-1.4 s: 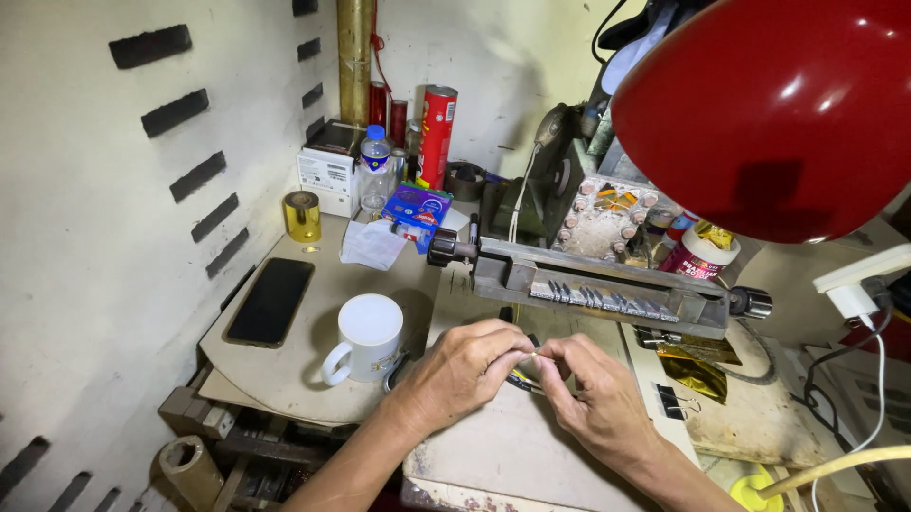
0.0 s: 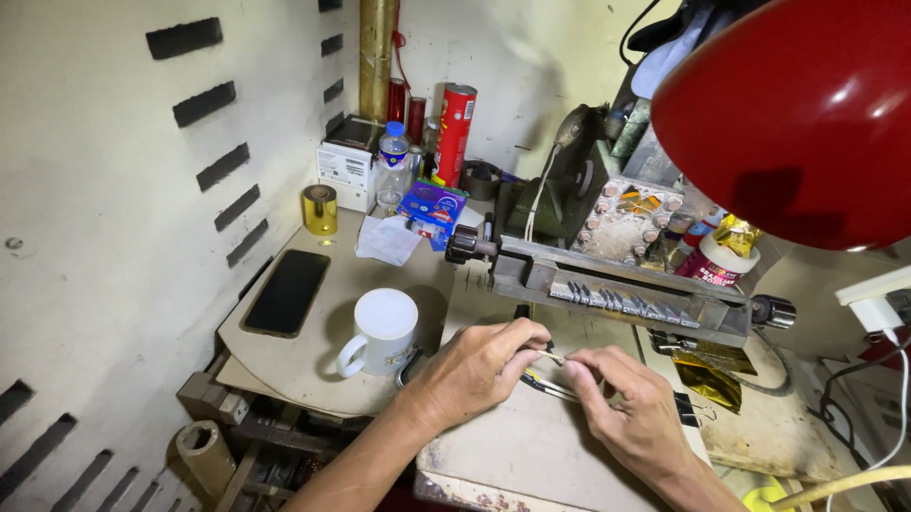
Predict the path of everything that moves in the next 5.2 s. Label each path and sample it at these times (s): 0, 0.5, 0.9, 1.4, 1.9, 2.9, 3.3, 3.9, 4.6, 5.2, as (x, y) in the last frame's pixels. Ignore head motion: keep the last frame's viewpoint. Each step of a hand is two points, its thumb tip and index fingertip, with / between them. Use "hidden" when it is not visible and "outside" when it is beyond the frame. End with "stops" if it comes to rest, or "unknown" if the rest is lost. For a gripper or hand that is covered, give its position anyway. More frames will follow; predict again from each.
black cable with exposed white and yellow wires: (555, 390) (556, 389) (556, 384) (561, 386) (556, 385) (562, 386) (561, 384) (560, 384) (564, 377) (515, 420)
left hand: (533, 354)/(541, 342) (546, 363)/(557, 349) (535, 353)/(549, 342) (548, 356)/(560, 341) (545, 346)/(538, 344) (561, 355)/(559, 349) (556, 352)/(555, 345) (550, 343)/(550, 335) (521, 349)/(529, 329) (530, 372)/(531, 349)
right hand: (564, 373)/(560, 359) (566, 369)/(562, 366) (570, 363)/(567, 375) (574, 366)/(569, 376) (571, 370)/(568, 380) (578, 369)/(575, 377) (577, 369)/(573, 374) (578, 362)/(573, 368) (570, 389)/(565, 357) (535, 401)/(537, 377)

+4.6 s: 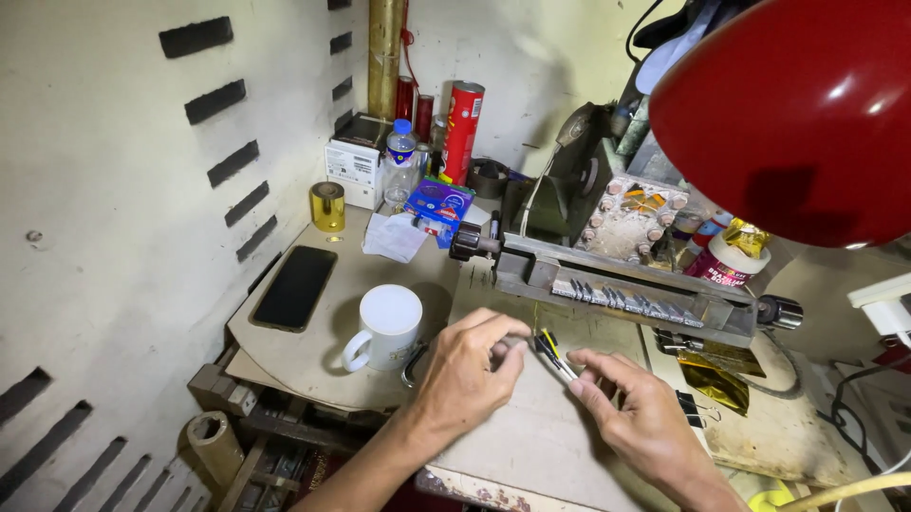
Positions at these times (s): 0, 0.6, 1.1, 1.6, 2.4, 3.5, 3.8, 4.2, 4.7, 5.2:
black cable with exposed white and yellow wires: (567, 374) (517, 416) (544, 376) (564, 407) (553, 381) (508, 413) (505, 413) (507, 411) (581, 389) (582, 389)
left hand: (524, 345)/(532, 326) (532, 368)/(534, 346) (551, 369)/(568, 359) (562, 417)/(574, 400) (567, 406)/(572, 397) (509, 462)/(461, 377) (502, 471)/(460, 391) (507, 460)/(475, 397) (572, 402)/(583, 382) (576, 400)/(586, 379)
right hand: (573, 386)/(569, 354) (537, 398)/(540, 374) (579, 386)/(567, 375) (580, 410)/(566, 398) (576, 412)/(564, 401) (590, 400)/(581, 392) (589, 398)/(581, 392) (591, 400)/(582, 391) (595, 402)/(584, 388) (596, 406)/(584, 390)

